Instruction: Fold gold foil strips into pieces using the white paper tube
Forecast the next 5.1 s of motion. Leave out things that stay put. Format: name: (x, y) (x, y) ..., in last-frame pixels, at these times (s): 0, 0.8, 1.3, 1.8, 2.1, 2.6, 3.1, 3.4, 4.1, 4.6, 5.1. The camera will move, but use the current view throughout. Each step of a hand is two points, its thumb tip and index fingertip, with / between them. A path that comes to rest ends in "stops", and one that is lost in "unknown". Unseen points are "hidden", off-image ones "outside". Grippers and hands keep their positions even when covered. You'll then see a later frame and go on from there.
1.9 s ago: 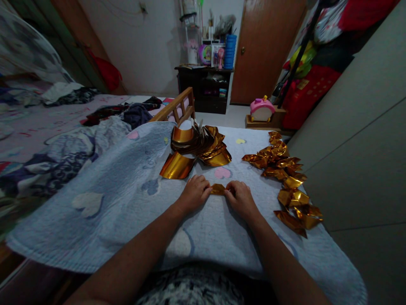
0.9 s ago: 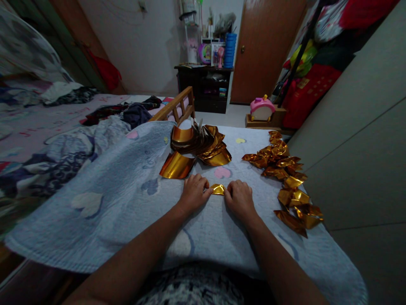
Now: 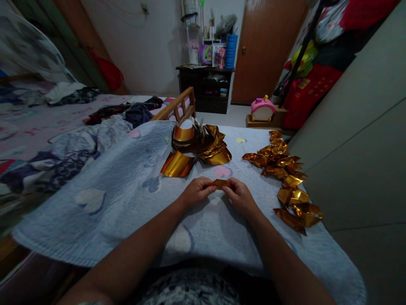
left hand: (217, 189)/(215, 193) (215, 185)/(212, 191) (213, 180)/(209, 185) (212, 183)/(208, 188) (211, 183)/(206, 190) (213, 189)/(211, 187) (212, 191)/(212, 189) (211, 192)/(212, 190) (210, 191)/(212, 190) (214, 197)/(212, 190) (213, 189)/(213, 188)
right hand: (223, 188)/(225, 191) (224, 185)/(227, 190) (227, 184)/(228, 189) (227, 184)/(228, 189) (228, 184)/(229, 190) (229, 187)/(226, 185) (214, 189)/(220, 188) (221, 188)/(224, 183) (235, 187)/(233, 181) (232, 191)/(227, 185) (227, 188)/(225, 187)

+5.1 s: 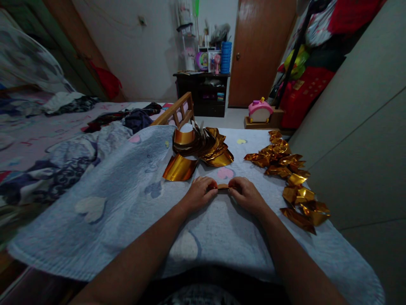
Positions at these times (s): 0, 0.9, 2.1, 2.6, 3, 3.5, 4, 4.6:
left hand: (217, 191)/(216, 191) (217, 188)/(217, 187) (218, 192)/(218, 182) (217, 193)/(217, 183) stops

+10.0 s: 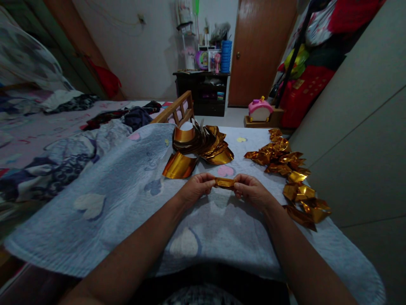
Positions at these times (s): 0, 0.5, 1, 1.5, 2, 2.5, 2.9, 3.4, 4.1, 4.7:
small folded gold foil piece: (225, 182) (225, 182) (224, 182) (224, 182) (224, 182) (224, 180) (223, 180) (226, 179) (228, 179) (256, 173)
left hand: (218, 183)/(216, 182) (217, 182)/(216, 181) (217, 183)/(215, 182) (218, 182)/(215, 182) (218, 182)/(216, 181) (215, 180)/(215, 179) (216, 180)/(214, 177) (215, 185)/(219, 185) (214, 184)/(221, 173) (200, 175)/(200, 164)
right hand: (233, 186)/(235, 186) (233, 184)/(235, 185) (233, 184)/(235, 184) (232, 184)/(234, 185) (233, 183)/(235, 184) (234, 182)/(234, 182) (233, 182)/(234, 180) (236, 175)/(235, 173) (237, 177)/(240, 178) (255, 168)/(260, 167)

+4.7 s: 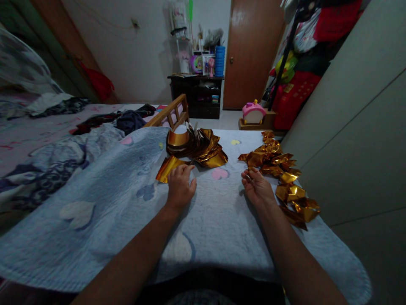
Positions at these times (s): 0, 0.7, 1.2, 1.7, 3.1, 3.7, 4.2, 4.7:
small folded gold foil piece: (249, 175) (264, 165) hidden hidden hidden hidden hidden hidden
gold foil sheet with white back: (173, 169) (172, 169) (174, 166) (177, 167) (213, 181) (218, 178) (216, 181) (217, 192)
left hand: (194, 178)/(194, 167) (186, 178)/(187, 174) (183, 176)/(184, 177) (182, 168)/(182, 174) (201, 183)/(202, 167) (202, 190)/(216, 182) (209, 189)/(215, 189) (209, 191)/(210, 190)
right hand: (248, 170)/(252, 169) (266, 166)/(270, 164) (254, 167)/(252, 166) (252, 168)/(251, 168) (225, 184)/(225, 178) (232, 191)/(225, 179) (227, 188)/(224, 190) (225, 189)/(224, 189)

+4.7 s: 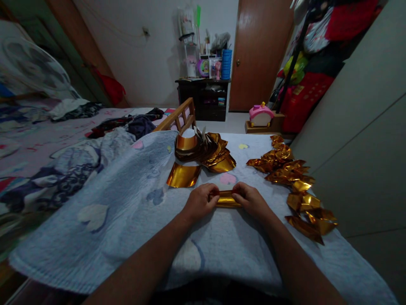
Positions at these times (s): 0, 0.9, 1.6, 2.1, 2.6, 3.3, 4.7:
left hand: (217, 197)/(219, 196) (220, 195)/(220, 184) (224, 192)/(222, 187) (225, 189)/(220, 188) (222, 186)/(219, 188) stops
right hand: (234, 195)/(233, 195) (236, 192)/(235, 186) (236, 191)/(237, 186) (235, 189)/(238, 190) stops

